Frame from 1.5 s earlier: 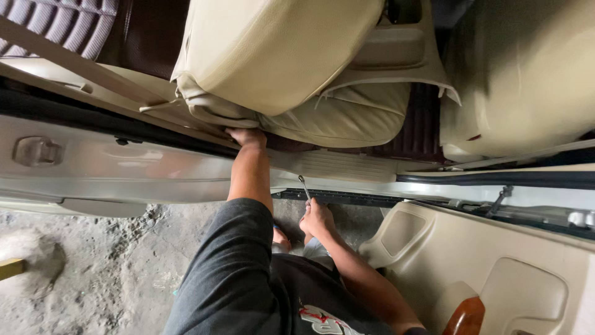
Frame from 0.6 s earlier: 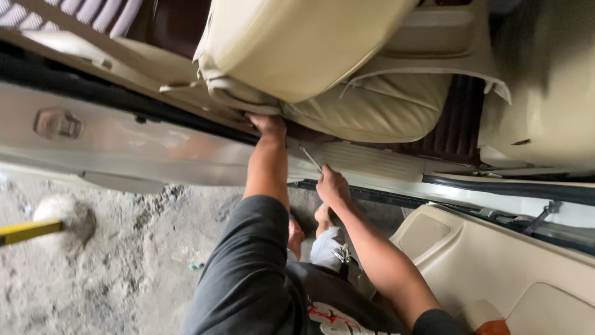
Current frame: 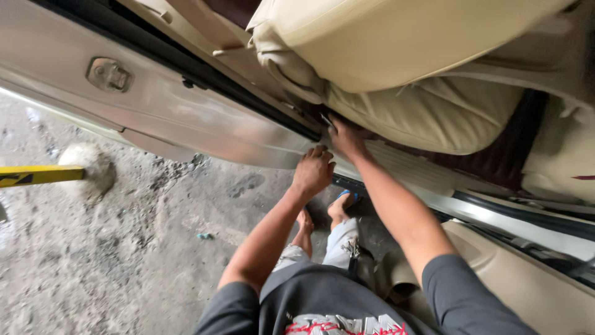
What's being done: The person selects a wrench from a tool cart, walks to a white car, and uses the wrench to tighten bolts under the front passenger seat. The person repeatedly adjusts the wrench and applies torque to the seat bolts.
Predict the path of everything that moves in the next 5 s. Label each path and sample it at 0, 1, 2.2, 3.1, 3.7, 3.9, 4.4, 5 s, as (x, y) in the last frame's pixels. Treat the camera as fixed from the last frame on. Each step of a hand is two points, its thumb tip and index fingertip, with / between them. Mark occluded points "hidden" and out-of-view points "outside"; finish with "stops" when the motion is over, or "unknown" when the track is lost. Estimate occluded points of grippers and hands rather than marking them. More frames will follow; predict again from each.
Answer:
left hand: (331, 166)/(330, 156) (297, 116)/(298, 115) (305, 116)/(306, 103) (310, 111)/(310, 96) (303, 117)/(303, 105) (303, 120)/(304, 105) stops
right hand: (331, 128)/(331, 114) (319, 126)/(316, 120) (323, 130)/(320, 123) (326, 126)/(326, 122) (330, 131)/(330, 128) (331, 133)/(331, 132) (328, 129)/(328, 123) (326, 129)/(328, 129)

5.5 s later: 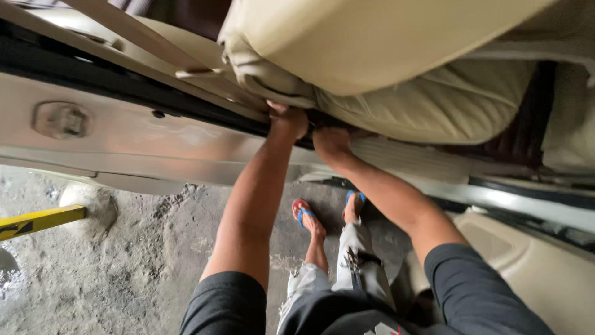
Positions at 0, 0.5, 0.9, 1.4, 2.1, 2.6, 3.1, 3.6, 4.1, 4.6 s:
left hand: (296, 131)/(294, 115) (295, 128)/(292, 112) (297, 127)/(295, 113) (298, 127)/(295, 112) (303, 117)/(300, 97) (308, 116)/(301, 96) (310, 105)/(298, 89) (277, 98)/(279, 89) (268, 98)/(274, 84) (270, 90)/(268, 83)
right hand: (320, 138)/(320, 138) (317, 133)/(317, 134) (316, 128)/(315, 125) (325, 135)/(325, 133) (324, 136)/(324, 136) (325, 138)/(327, 139) (325, 140)/(325, 129) (315, 129)/(315, 123) (332, 141)/(329, 134) (339, 144)/(339, 140)

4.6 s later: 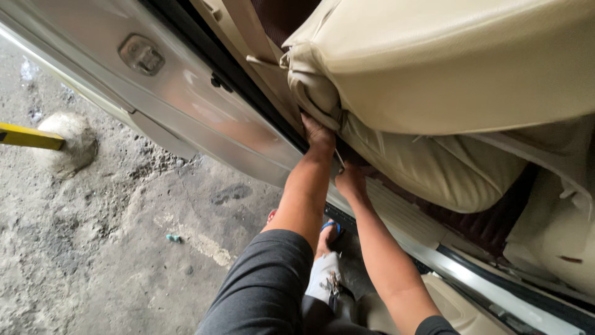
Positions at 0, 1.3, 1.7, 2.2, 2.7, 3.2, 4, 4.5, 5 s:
silver combination wrench: (340, 161) hidden (275, 156) (265, 164) (300, 160) (327, 156) (333, 155) (301, 195) outside
left hand: (306, 101)/(305, 95) (319, 142)/(314, 128) (320, 146)/(314, 139) (315, 133)/(311, 132) (330, 134)/(329, 136) (324, 152)/(327, 132) (322, 151)/(323, 130) (172, 203)/(169, 193) outside
right hand: (343, 172)/(343, 168) (310, 125)/(311, 132) (311, 132)/(313, 136) (312, 137)/(315, 135) (317, 150)/(319, 141) (328, 156)/(328, 151) (337, 155)/(341, 153) (306, 206)/(312, 208) outside

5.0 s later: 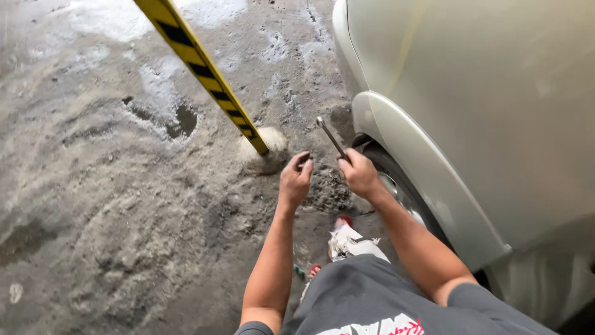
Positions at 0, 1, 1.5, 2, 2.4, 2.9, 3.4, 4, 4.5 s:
silver combination wrench: (335, 141) outside outside outside outside outside outside outside outside
left hand: (310, 162)/(307, 154) outside outside outside outside outside outside outside outside
right hand: (342, 161)/(342, 161) outside outside outside outside outside outside outside outside

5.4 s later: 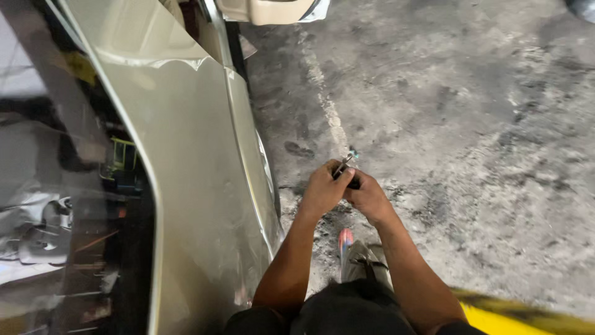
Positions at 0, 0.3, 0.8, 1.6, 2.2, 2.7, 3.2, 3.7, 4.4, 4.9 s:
silver combination wrench: (340, 169) (307, 77) outside outside (181, 6) (180, 18) (183, 21) (198, 20) (190, 21) (169, 22)
small black socket: (354, 183) (326, 86) outside outside hidden hidden hidden hidden hidden hidden
left hand: (350, 170)/(344, 171) (314, 75)/(318, 75) outside outside outside/(184, 8) (178, 12)/(181, 22) (180, 15)/(182, 25) (195, 15)/(198, 24) (189, 15)/(192, 24) (161, 23)/(141, 23)
right hand: (342, 190)/(340, 179) (328, 93)/(318, 79) outside outside (195, 74)/(194, 78) (191, 73)/(196, 83) (198, 80)/(197, 87) (194, 80)/(192, 86) stops

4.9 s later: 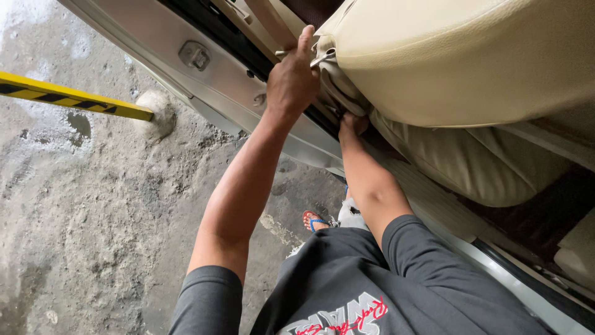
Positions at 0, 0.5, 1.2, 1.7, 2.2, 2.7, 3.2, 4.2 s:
silver combination wrench: (297, 76) (326, 126) (327, 133) (329, 130) (328, 132) (325, 134) (327, 133) (332, 132)
left hand: (313, 67)/(306, 26) (334, 127)/(331, 106) (332, 133)/(329, 127) (335, 131)/(332, 124) (332, 134)/(332, 124) (329, 137)/(328, 128) (331, 136)/(330, 127) (338, 134)/(337, 126)

